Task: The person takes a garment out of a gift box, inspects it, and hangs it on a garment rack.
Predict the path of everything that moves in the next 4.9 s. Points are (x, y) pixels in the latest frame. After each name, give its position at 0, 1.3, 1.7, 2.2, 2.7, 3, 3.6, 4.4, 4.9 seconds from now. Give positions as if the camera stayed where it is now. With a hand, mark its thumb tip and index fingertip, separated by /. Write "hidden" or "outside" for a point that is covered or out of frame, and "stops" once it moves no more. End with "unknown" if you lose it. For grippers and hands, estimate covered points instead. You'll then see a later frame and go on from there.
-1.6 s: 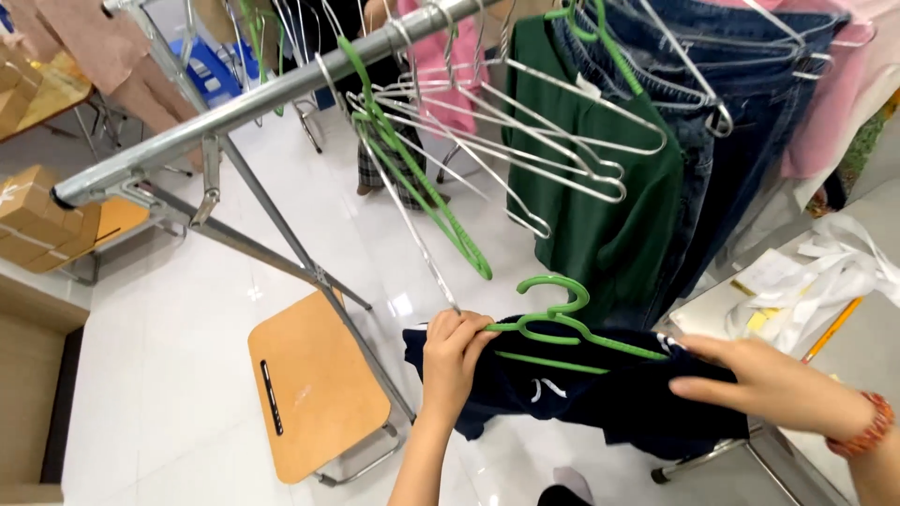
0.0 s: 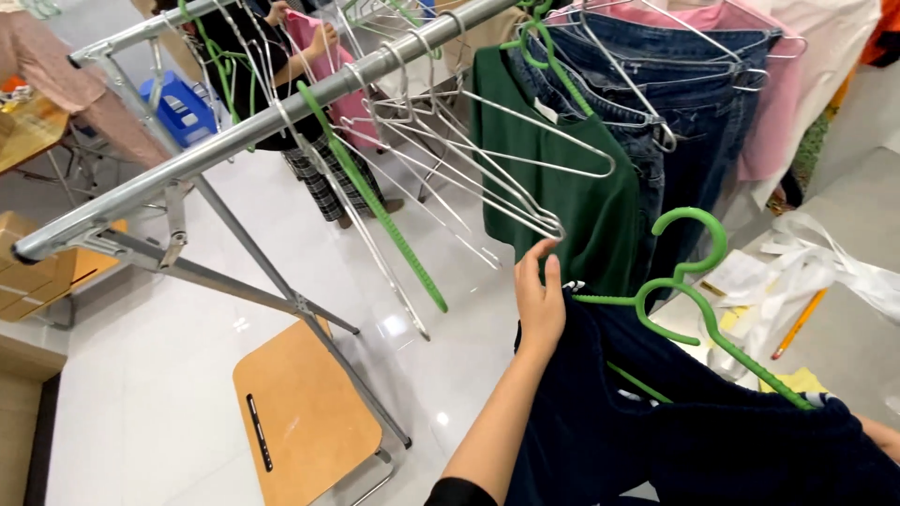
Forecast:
navy garment with white stripes: (675, 429) (566, 230) (541, 221) (538, 228) stops
green plastic hanger: (682, 309) (535, 75) (524, 87) (512, 105) hidden hidden hidden hidden hidden
bunch of wire hangers: (471, 169) (500, 184) (501, 194) (635, 233) stops
left hand: (551, 258)/(546, 240) (507, 262)/(513, 253) (550, 285)/(556, 277) (641, 375)/(644, 364) outside outside outside (836, 502)/(837, 502) outside/(799, 484)
right hand: outside/(802, 369) (606, 184)/(585, 147) (602, 224)/(596, 182) (702, 401)/(700, 361) outside outside outside outside outside

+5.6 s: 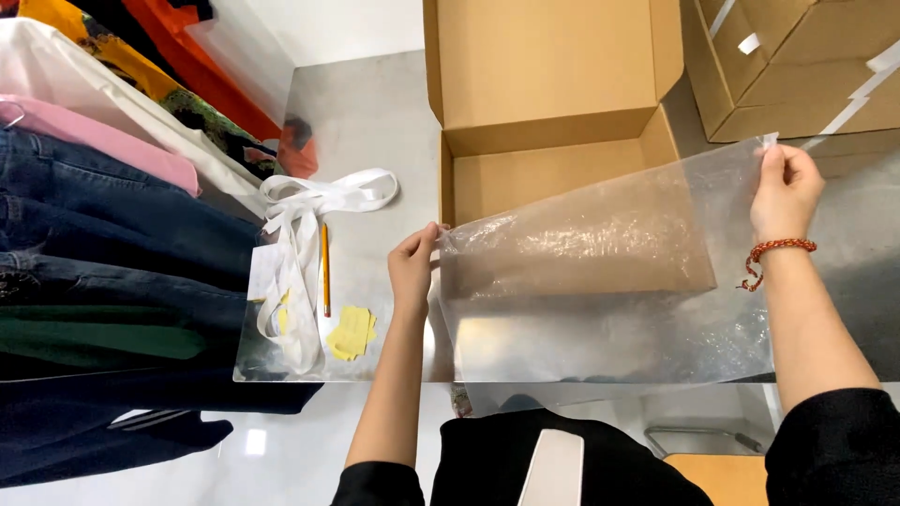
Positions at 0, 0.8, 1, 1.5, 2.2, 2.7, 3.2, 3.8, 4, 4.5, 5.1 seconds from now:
clear plastic zip bag: (612, 281) (605, 278) (568, 234) (527, 309) (573, 391) (690, 360) (856, 367) outside outside outside outside
plain cardboard box: (562, 162) (562, 162) (562, 162) (562, 162) (562, 162) (562, 162) (562, 162) (562, 162) (562, 162) (562, 162) (611, 188)
left hand: (432, 227)/(445, 231) (549, 199)/(542, 198) (459, 183)/(457, 186) (416, 311)/(411, 296) (376, 359)/(358, 310) (509, 293)/(482, 233) (658, 249)/(661, 247) (700, 265)/(697, 245) (675, 277)/(673, 260) (641, 289)/(642, 276) (486, 255)/(490, 224)
right hand: (772, 148)/(759, 155) (724, 155)/(731, 148) (727, 246)/(731, 244) (630, 306)/(617, 306) (782, 253)/(759, 219) (827, 318)/(797, 273) outside outside outside (891, 341)/outside (755, 189)/(775, 166)

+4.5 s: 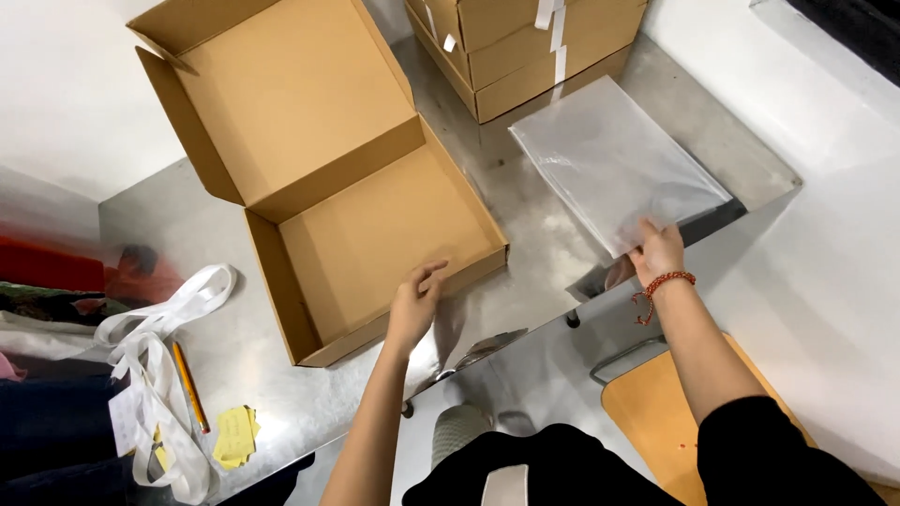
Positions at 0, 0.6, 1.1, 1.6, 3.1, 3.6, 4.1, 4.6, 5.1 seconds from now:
clear plastic zip bag: (619, 166) (600, 166) stops
plain cardboard box: (345, 190) (394, 205) (388, 207) (388, 204) (344, 214) (340, 201) (357, 191) (382, 226) (387, 242)
left hand: (440, 275)/(441, 263) (320, 309)/(310, 280) (313, 311)/(302, 284) (309, 307)/(298, 277) (257, 330)/(228, 303) (160, 207)/(132, 187) (149, 205)/(148, 181) (182, 317)/(213, 279) (277, 387)/(298, 360)
right hand: (640, 222)/(651, 211) (487, 159)/(493, 137) (437, 74)/(445, 62) (440, 85)/(448, 92) (486, 107)/(485, 76) (454, 15)/outside (422, 15)/outside (497, 149)/(465, 119) (527, 249)/(512, 250)

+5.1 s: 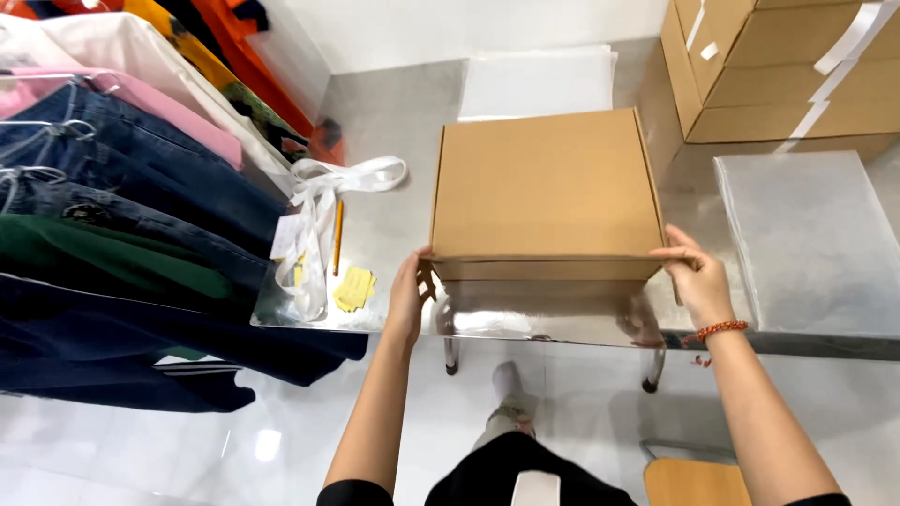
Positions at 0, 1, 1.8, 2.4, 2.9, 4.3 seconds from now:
plain cardboard box: (546, 194) (553, 165) (527, 126) (536, 138) (564, 205) (375, 82)
left hand: (408, 254)/(428, 246) (353, 149)/(376, 150) (338, 91)/(347, 88) (378, 129)/(376, 114) (397, 228)/(387, 198) (294, 139)/(320, 159)
right hand: (667, 264)/(653, 257) (710, 160)/(716, 129) (707, 38)/(673, 31) (706, 89)/(695, 61) (736, 183)/(734, 142) (411, 98)/(420, 92)

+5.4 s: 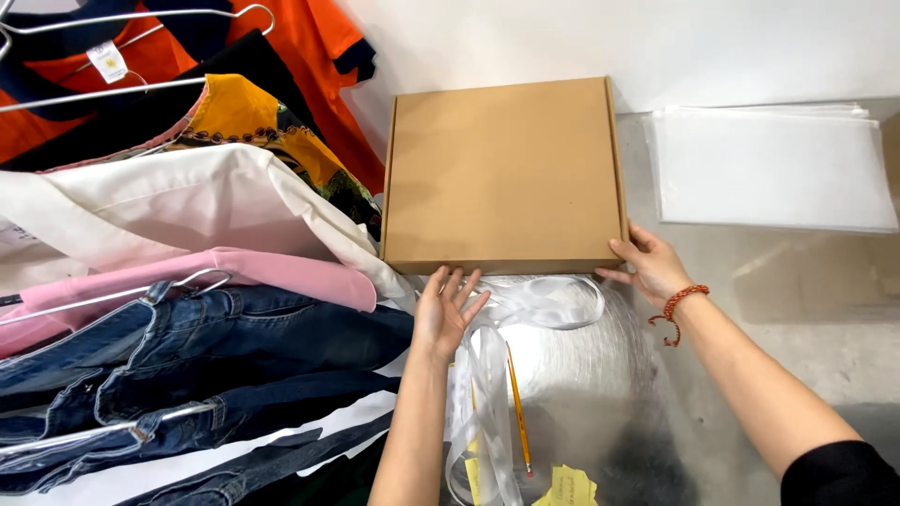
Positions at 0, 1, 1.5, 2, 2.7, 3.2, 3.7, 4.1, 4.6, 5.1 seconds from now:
plain cardboard box: (503, 176) (579, 202) stops
cardboard box tied with white ribbon: hidden hidden hidden hidden hidden outside outside (801, 313) (734, 342) (743, 350)
left hand: (440, 271)/(449, 264) (784, 374)/(773, 329) outside unknown
right hand: (615, 240)/(609, 218) outside outside unknown

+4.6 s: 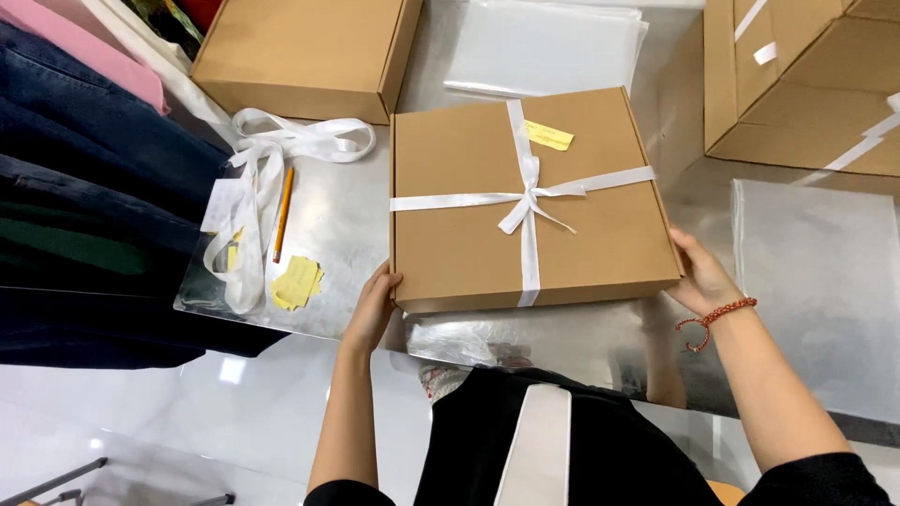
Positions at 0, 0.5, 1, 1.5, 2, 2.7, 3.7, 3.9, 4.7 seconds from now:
cardboard box tied with white ribbon: (527, 204) (537, 215) (546, 212) (593, 212) stops
yellow paper label: (548, 135) (548, 135) (548, 150) (562, 102) (289, 219) (246, 299) (225, 299) (236, 286) (225, 313)
bunch of white ribbons: (267, 176) (267, 176) (267, 176) (267, 176) (267, 176) (267, 176) (248, 204) (262, 199) (264, 181)
left hand: (397, 274)/(406, 254) (418, 265)/(406, 259) (422, 266)/(407, 261) (386, 277)/(387, 273) (287, 333)/(265, 331) (272, 338)/(260, 323) (233, 301)/(223, 290) (252, 285)/(239, 271) (263, 262)/(261, 259)
right hand: (675, 233)/(650, 219) (603, 151)/(605, 145) (563, 159)/(579, 152) (600, 100)/(596, 99) (334, 190)/(334, 183) (267, 277)/(274, 277) (296, 276)/(283, 230) (298, 237)/(289, 207) (287, 222)/(271, 211)

